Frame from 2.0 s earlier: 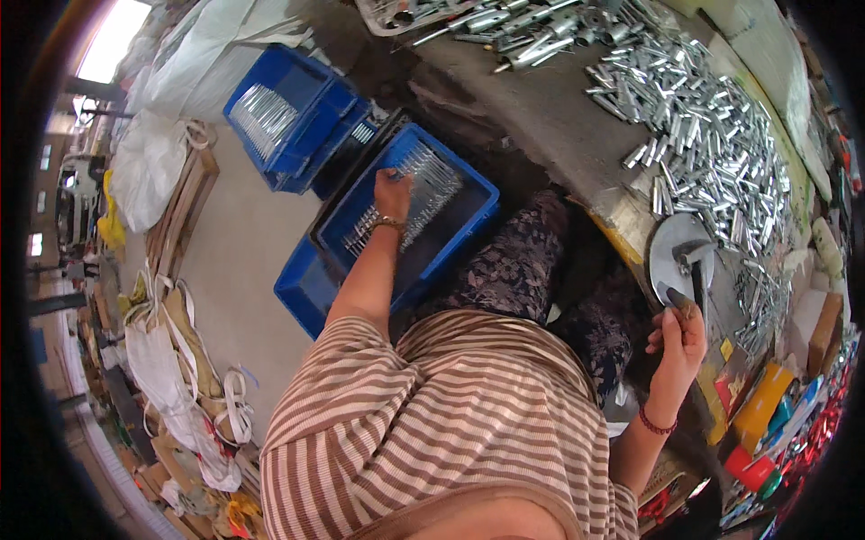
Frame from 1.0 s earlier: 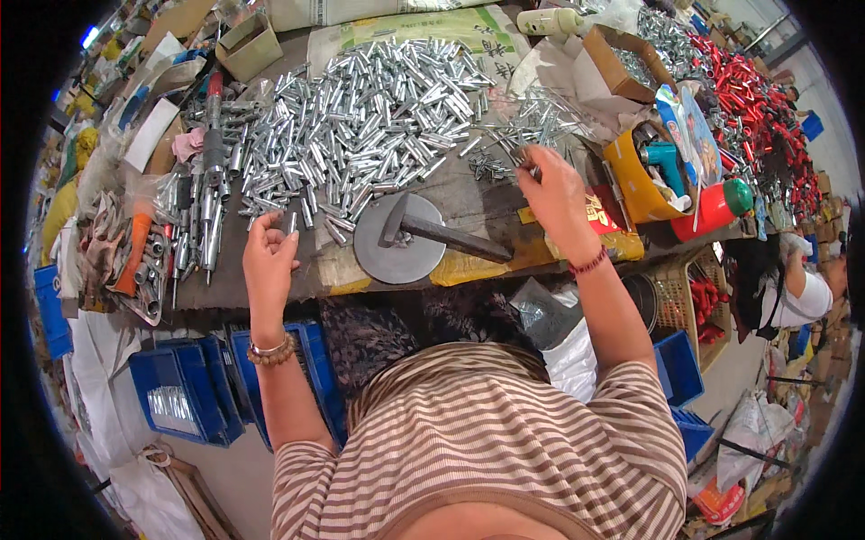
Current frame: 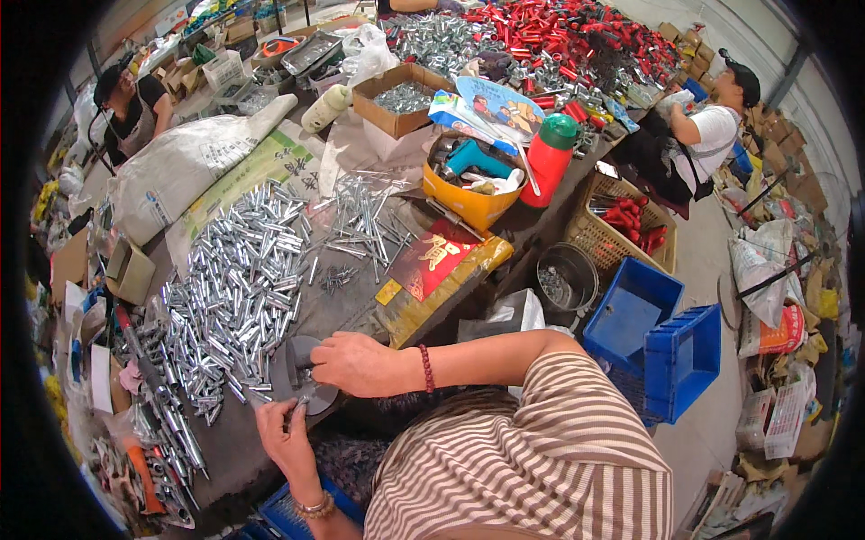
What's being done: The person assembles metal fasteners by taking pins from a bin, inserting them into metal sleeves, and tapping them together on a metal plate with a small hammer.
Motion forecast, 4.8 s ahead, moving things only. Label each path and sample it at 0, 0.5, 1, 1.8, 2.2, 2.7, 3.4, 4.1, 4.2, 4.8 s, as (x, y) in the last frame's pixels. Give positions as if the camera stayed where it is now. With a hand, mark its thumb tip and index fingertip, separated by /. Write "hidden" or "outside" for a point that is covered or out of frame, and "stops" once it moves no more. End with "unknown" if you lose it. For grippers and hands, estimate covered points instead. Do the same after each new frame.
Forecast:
silver metal sleeve: (292, 409) (306, 403) (309, 406) (311, 406) (312, 404) (322, 406) (311, 403) (302, 413) (302, 413) (313, 399)
thin metal pin: (308, 393) (323, 387) (324, 391) (323, 392) (320, 395) (338, 385) hidden hidden hidden (318, 393)
left hand: (300, 412)/(293, 407) (310, 408)/(300, 404) (313, 411)/(304, 404) (313, 412)/(305, 404) (314, 411)/(309, 406) (326, 407)/(319, 405) (319, 410)/(313, 409) (307, 417)/(304, 416) (306, 418)/(304, 417) (315, 407)/(308, 404)
right hand: (333, 385)/(329, 379) (342, 378)/(336, 376) (334, 385)/(332, 381) (333, 381)/(328, 379) (329, 380)/(328, 376) (352, 287)/(355, 277) (328, 401)/(322, 394) (322, 408)/(317, 400) (321, 408)/(316, 401) (321, 388)/(318, 381)

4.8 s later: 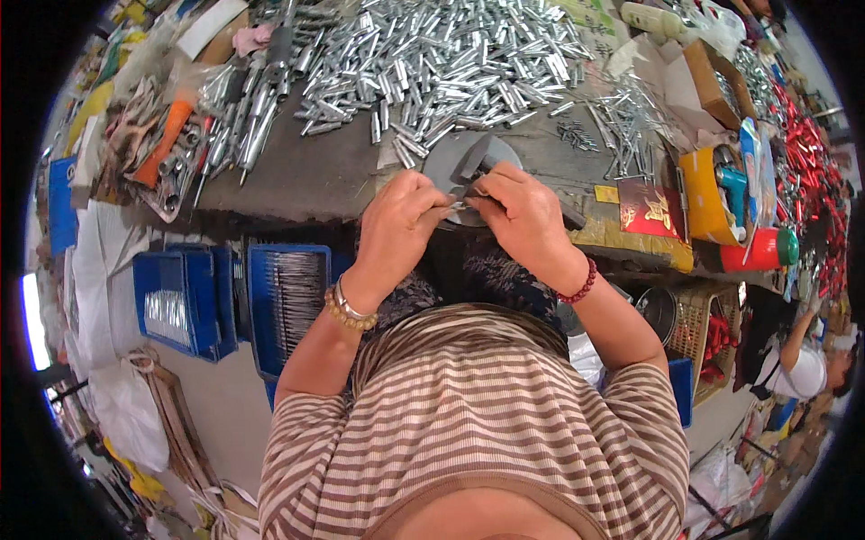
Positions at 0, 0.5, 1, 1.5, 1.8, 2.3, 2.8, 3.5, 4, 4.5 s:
small hammer: (488, 162) (488, 162) (488, 162) (488, 162) (488, 162) (507, 174) (500, 203) (490, 208) (503, 204) (519, 204)
silver metal sleeve: (450, 204) (448, 206) (421, 207) (430, 202) (435, 199) (449, 205) stops
thin metal pin: (464, 204) (460, 208) hidden hidden hidden (490, 205) (478, 205) (475, 205) (473, 205) (480, 206)
left hand: (442, 212)/(440, 203) (444, 215)/(441, 207) (415, 213)/(419, 208) (406, 210)/(415, 205) (431, 205)/(428, 201) (438, 210)/(439, 201) stops
right hand: (475, 203)/(481, 195) (476, 205)/(478, 203) (452, 223)/(453, 215) (441, 219)/(445, 213) (459, 210)/(463, 203) (529, 197)/(529, 173) (527, 236)/(516, 211) (532, 240)/(509, 219) (538, 236)/(527, 218) (532, 241)/(518, 217)

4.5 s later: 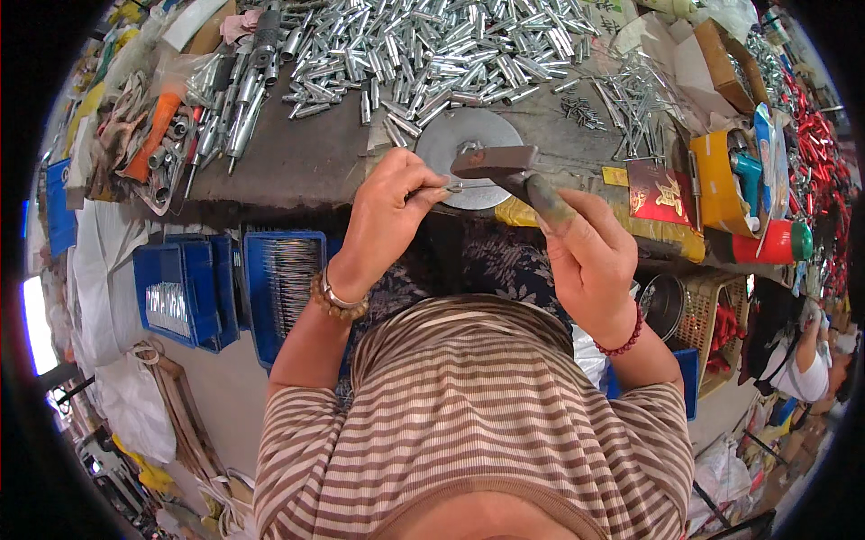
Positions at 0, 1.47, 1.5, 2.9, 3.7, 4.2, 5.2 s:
small hammer: (520, 184) (512, 150) stops
silver metal sleeve: (450, 189) (452, 188) (452, 188) (447, 192) (425, 189) (293, 289) hidden
thin metal pin: (480, 186) (487, 192) (488, 191) (480, 204) (443, 250) hidden hidden
left hand: (438, 194)/(438, 184) (434, 196)/(456, 175) (434, 196)/(456, 175) (435, 195)/(435, 182) (423, 216)/(393, 180) (298, 283)/(287, 284) (369, 159)/(371, 143)
right hand: (536, 224)/(519, 198) (515, 200)/(519, 187) (515, 199)/(518, 186) (509, 219)/(512, 206) (473, 261)/(471, 237) (511, 203)/(505, 182) (481, 229)/(478, 218)

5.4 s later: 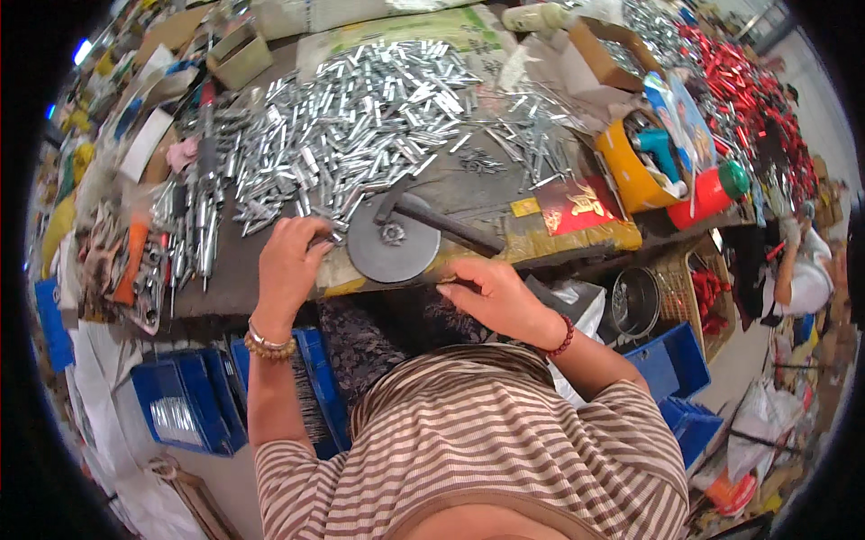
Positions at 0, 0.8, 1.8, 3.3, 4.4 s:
silver metal sleeve: (328, 236) (353, 252) (382, 259) (378, 261) (385, 257)
thin metal pin: hidden (529, 171) (410, 256) (402, 255) (413, 248)
left hand: (326, 247)/(325, 231) (355, 258)/(345, 251) (373, 266)/(369, 254) (369, 270)/(369, 259) (374, 265)/(373, 255)
right hand: (445, 289)/(441, 273) (537, 184)/(539, 169) (440, 259)/(437, 254) (435, 255)/(431, 249) (422, 233)/(424, 224)

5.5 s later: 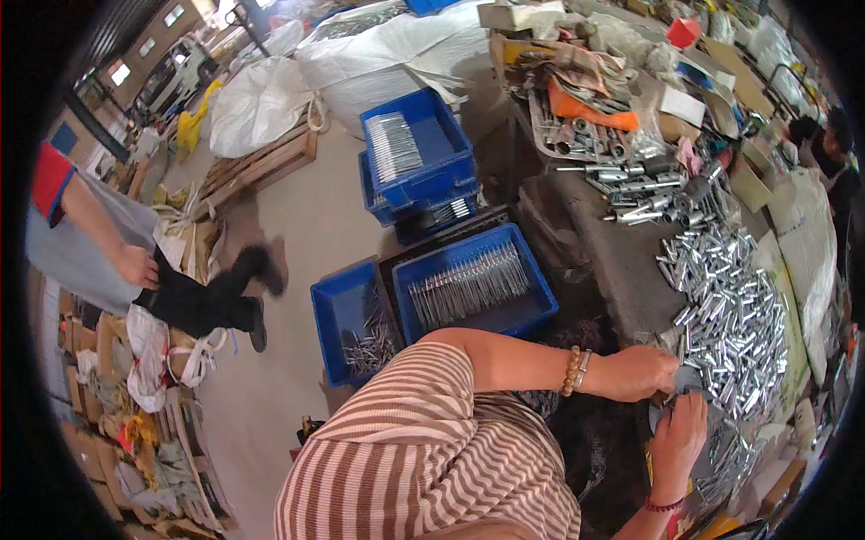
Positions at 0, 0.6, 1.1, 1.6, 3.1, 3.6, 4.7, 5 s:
left hand: (656, 394)/(655, 392) (645, 381)/(647, 379) (641, 375)/(649, 378) (650, 384)/(658, 381) stops
right hand: (667, 416)/(676, 412) (655, 403)/(656, 398) (653, 407)/(660, 402) (657, 407)/(670, 405) (676, 409)/(684, 408) (666, 406)/(676, 404) (679, 424)/(701, 419) (672, 415)/(700, 401)

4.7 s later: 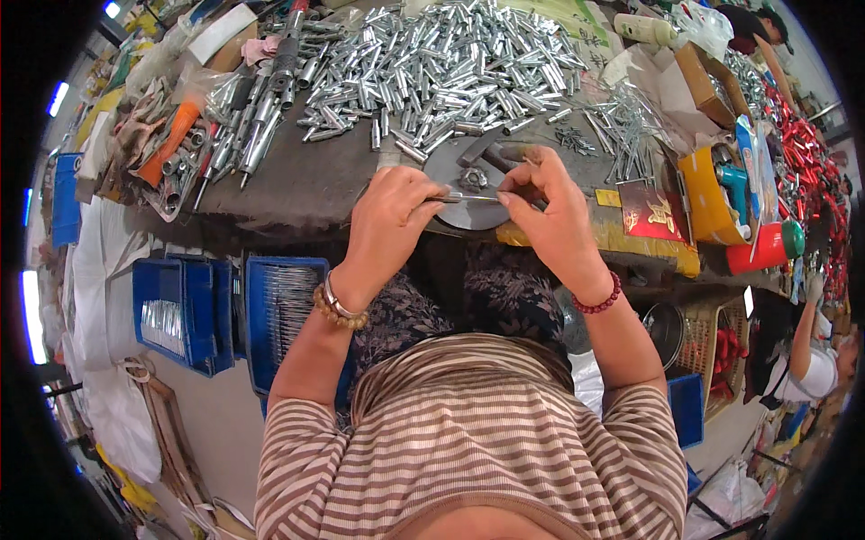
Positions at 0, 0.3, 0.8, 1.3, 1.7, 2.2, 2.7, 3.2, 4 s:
small hammer: (503, 163) (503, 163) (503, 163) (503, 163) (503, 163) (523, 170) (520, 188) (529, 165) (514, 170)
thin metal pin: (480, 198) (474, 207) (473, 205) (482, 206) (489, 207) (498, 209) (493, 205) (507, 195) (479, 206)
left hand: (437, 208)/(438, 192) (444, 210)/(444, 200) (445, 210)/(449, 197) (442, 220)/(446, 208) (437, 205)/(439, 196) (446, 213)/(447, 201) (442, 212)/(444, 202) (444, 203)/(457, 187) (436, 210)/(458, 189)
right hand: (505, 197)/(516, 166) (488, 200)/(493, 157) (478, 201)/(474, 156) (463, 215)/(450, 194) (469, 205)/(454, 167) (536, 199)/(534, 169) (540, 227)/(524, 210) (544, 193)/(535, 164) (501, 214)/(509, 202)

